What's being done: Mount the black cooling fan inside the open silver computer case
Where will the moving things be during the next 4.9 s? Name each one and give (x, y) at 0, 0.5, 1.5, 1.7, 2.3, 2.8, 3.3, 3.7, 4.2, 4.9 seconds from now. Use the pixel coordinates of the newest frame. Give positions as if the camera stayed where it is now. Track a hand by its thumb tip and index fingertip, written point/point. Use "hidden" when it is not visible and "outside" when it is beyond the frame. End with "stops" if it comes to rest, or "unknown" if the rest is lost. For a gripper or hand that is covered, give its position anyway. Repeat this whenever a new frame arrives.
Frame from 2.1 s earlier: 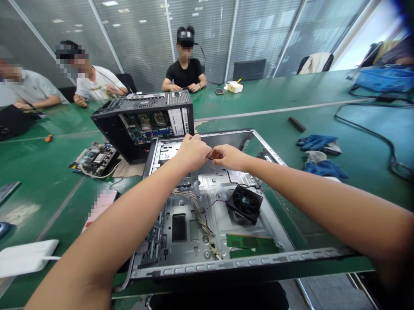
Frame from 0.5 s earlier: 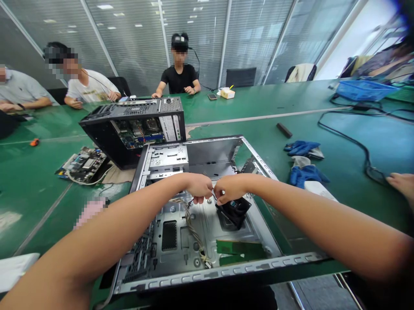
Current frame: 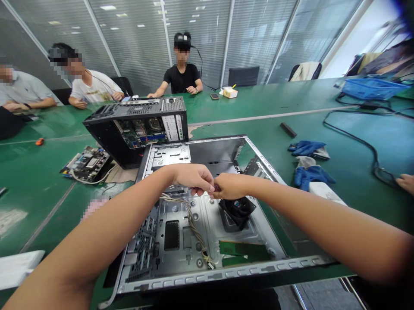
black cooling fan with cable: (237, 210) (236, 207) (237, 208) (237, 208) (235, 207) (230, 209) (207, 209) (199, 199) (203, 203) (200, 203)
thin twisted black wire: (216, 192) (218, 188) (216, 187) (216, 187) (214, 188) (220, 193) (236, 193) (233, 193) stops
left hand: (212, 193)/(208, 196) (206, 177)/(204, 180) (210, 174)/(206, 175) (211, 172)/(209, 170) (213, 198)/(211, 187) (221, 203)/(223, 200) (224, 190)/(219, 199) (221, 188)/(214, 195) (227, 200)/(220, 200) (205, 206)/(214, 194)
right hand: (211, 199)/(218, 197) (216, 185)/(217, 192) (212, 182)/(214, 184) (211, 181)/(215, 181) (209, 168)/(215, 169) (213, 157)/(218, 158) (220, 153)/(225, 153) (217, 159)/(222, 158) (216, 152)/(220, 163) (210, 164)/(217, 173)

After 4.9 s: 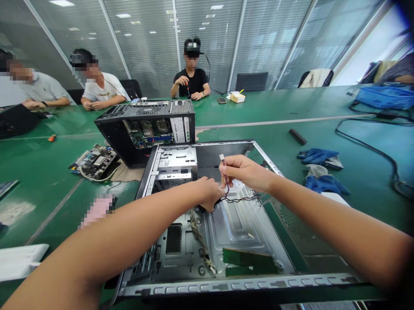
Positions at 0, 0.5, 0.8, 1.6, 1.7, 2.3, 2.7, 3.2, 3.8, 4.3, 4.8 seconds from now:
black cooling fan with cable: (206, 207) (205, 196) (204, 197) (205, 192) stops
left hand: (210, 211)/(219, 199) (230, 179)/(227, 185) (227, 176)/(218, 180) (219, 166)/(215, 174) (219, 166)/(214, 174) (217, 164)/(215, 165) stops
right hand: (218, 168)/(224, 177) (219, 162)/(223, 166) (218, 163)/(221, 166) (226, 153)/(225, 163) (225, 154)/(225, 164) (222, 161)/(227, 167) (221, 162)/(224, 167) (220, 162)/(224, 170) (221, 157)/(224, 167) (222, 158)/(226, 165) (224, 151)/(226, 163)

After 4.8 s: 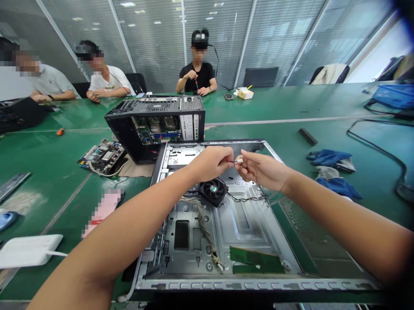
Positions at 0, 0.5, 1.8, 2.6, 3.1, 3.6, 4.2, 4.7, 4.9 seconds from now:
left hand: (229, 164)/(229, 166) (231, 164)/(228, 167) (228, 167)/(226, 168) (228, 170)/(229, 172) (228, 169)/(229, 174) (226, 168)/(228, 171) (224, 173)/(225, 177) stops
right hand: (238, 151)/(239, 164) (234, 161)/(242, 167) (238, 166)/(245, 166) (234, 172)/(237, 177) (233, 175)/(238, 178) (234, 174)/(237, 179) (232, 183)/(237, 189) (233, 179)/(237, 186) (234, 177)/(240, 185)

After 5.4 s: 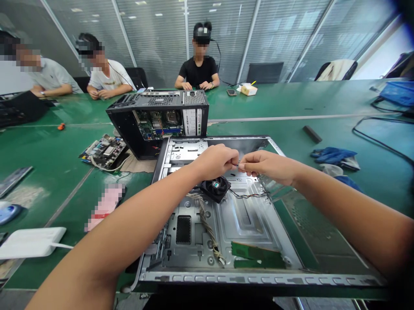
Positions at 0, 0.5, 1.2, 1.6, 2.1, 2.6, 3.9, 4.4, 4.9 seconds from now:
right hand: (237, 170)/(243, 173) (241, 172)/(244, 176) (240, 174)/(245, 178) (237, 177)/(245, 181) (238, 170)/(241, 179) (238, 167)/(245, 180) (241, 177)/(244, 184) stops

